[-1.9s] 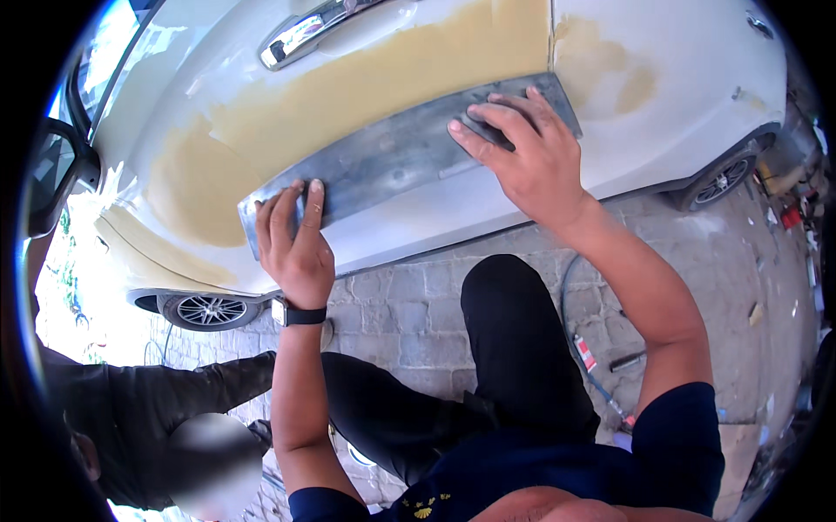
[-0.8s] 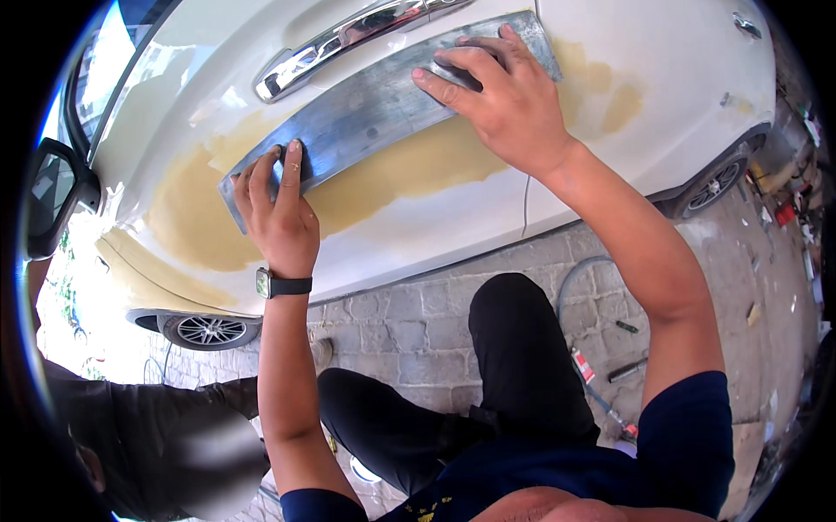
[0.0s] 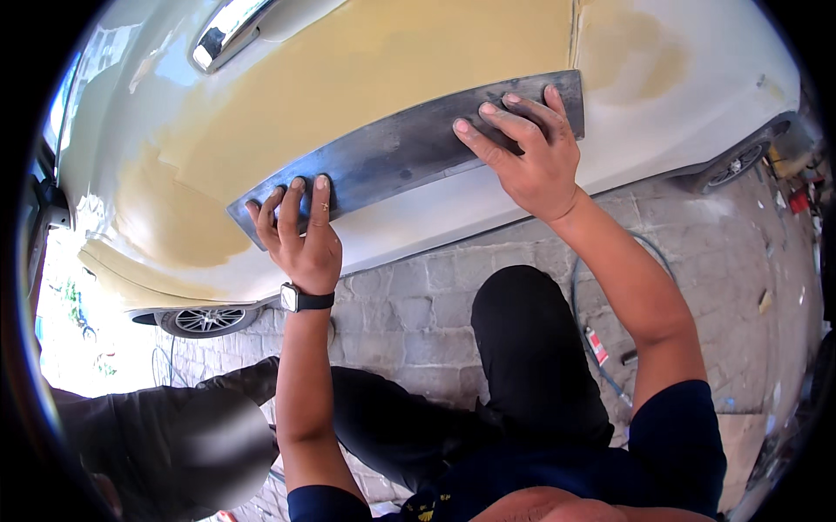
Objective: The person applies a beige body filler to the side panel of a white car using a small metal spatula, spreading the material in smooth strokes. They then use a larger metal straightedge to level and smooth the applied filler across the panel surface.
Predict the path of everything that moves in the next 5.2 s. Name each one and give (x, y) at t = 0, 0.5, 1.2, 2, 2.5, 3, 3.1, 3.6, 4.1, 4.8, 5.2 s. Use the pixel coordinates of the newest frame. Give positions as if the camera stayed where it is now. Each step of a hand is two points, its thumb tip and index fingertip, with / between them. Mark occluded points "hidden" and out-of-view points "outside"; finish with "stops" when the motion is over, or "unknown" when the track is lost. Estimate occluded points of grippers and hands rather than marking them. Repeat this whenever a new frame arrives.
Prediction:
long flexible metal straightedge: (402, 151) (413, 202) (356, 138) (327, 69) (354, 108) (392, 170) (398, 180) (426, 231) (324, 79) (328, 82) (360, 128)
left hand: (305, 214)/(323, 179) (344, 236)/(360, 216) (268, 224)/(280, 176) (240, 166)/(257, 100) (266, 191)/(285, 134) (315, 222)/(333, 190) (322, 228)/(342, 199) (363, 268)/(375, 240) (235, 185)/(248, 133) (242, 175)/(253, 113) (279, 201)/(294, 156)
right hand: (486, 134)/(457, 125) (489, 187)/(467, 183) (517, 105)/(461, 86) (475, 28)/(416, 6) (486, 76)/(420, 63) (490, 149)/(447, 145) (489, 160)/(450, 156) (495, 216)/(464, 207) (483, 31)/(402, 21) (459, 35)/(413, 15) (488, 94)/(434, 85)

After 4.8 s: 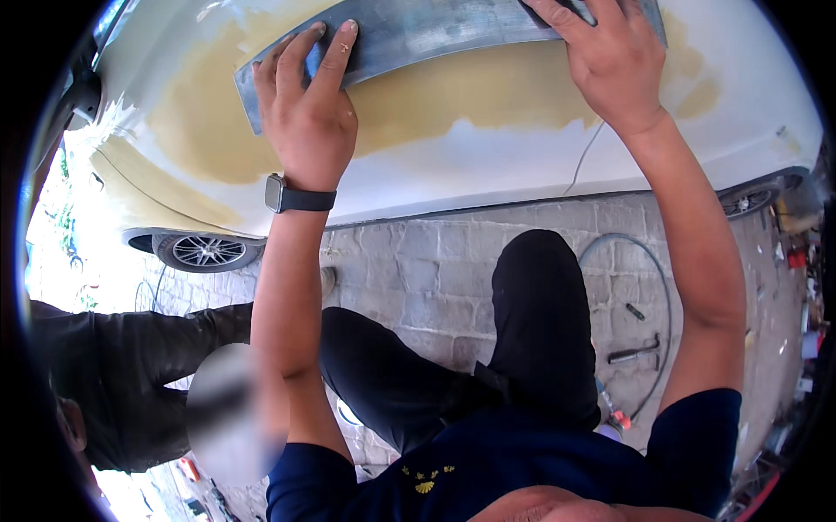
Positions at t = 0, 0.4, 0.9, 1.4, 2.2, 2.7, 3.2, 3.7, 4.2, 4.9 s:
long flexible metal straightedge: (441, 21) (445, 71) (452, 131) (459, 167) (442, 11) (449, 8) (450, 39) (462, 117) (467, 145) (449, 18)
left hand: (318, 83)/(356, 27) (340, 121)/(373, 80) (366, 162)/(393, 138) (389, 192)/(409, 172) (308, 87)/(342, 39) (321, 77)/(355, 31) (334, 97)/(370, 52) (372, 148)/(397, 126) (366, 189)/(388, 160) (323, 87)/(359, 39)
right hand: (557, 21)/outside (557, 75)/(520, 53) (532, 132)/(511, 122) (525, 170)/(508, 158) (577, 18)/outside (572, 12)/outside (571, 44)/(537, 20) (545, 116)/(529, 104) (557, 142)/(538, 123) (582, 26)/outside

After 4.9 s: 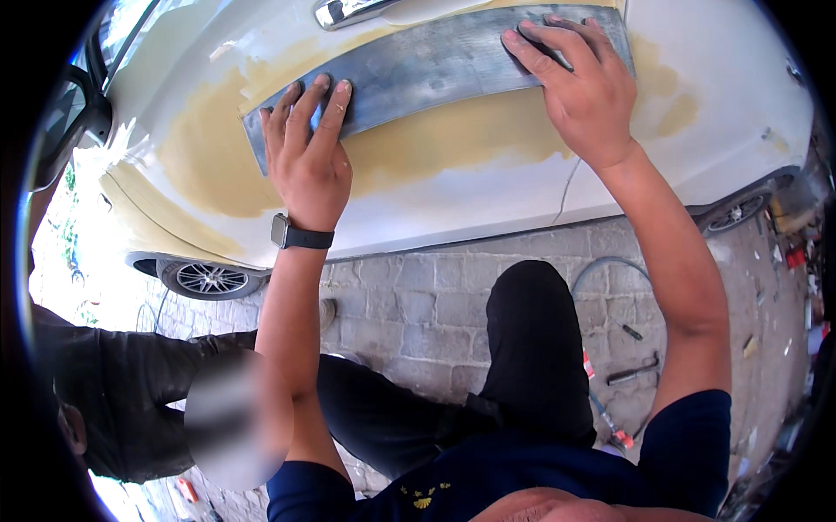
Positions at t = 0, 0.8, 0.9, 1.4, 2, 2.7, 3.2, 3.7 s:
long flexible metal straightedge: (428, 64) (449, 163) (452, 177) (459, 182) (292, 177) (225, 129) (235, 121) (239, 109)
left hand: (319, 131)/(349, 86) (369, 193)/(389, 174) (378, 206)/(396, 188) (364, 228)/(385, 200) (230, 230)/(236, 197) (174, 174)/(181, 143) (189, 164)/(197, 134) (190, 154)/(193, 122)
right hand: (553, 61)/(506, 35) (522, 159)/(507, 150) (521, 174)/(507, 165) (545, 177)/(525, 159) (421, 154)/(363, 140) (326, 107)/(280, 94) (347, 94)/(299, 79) (355, 86)/(294, 73)

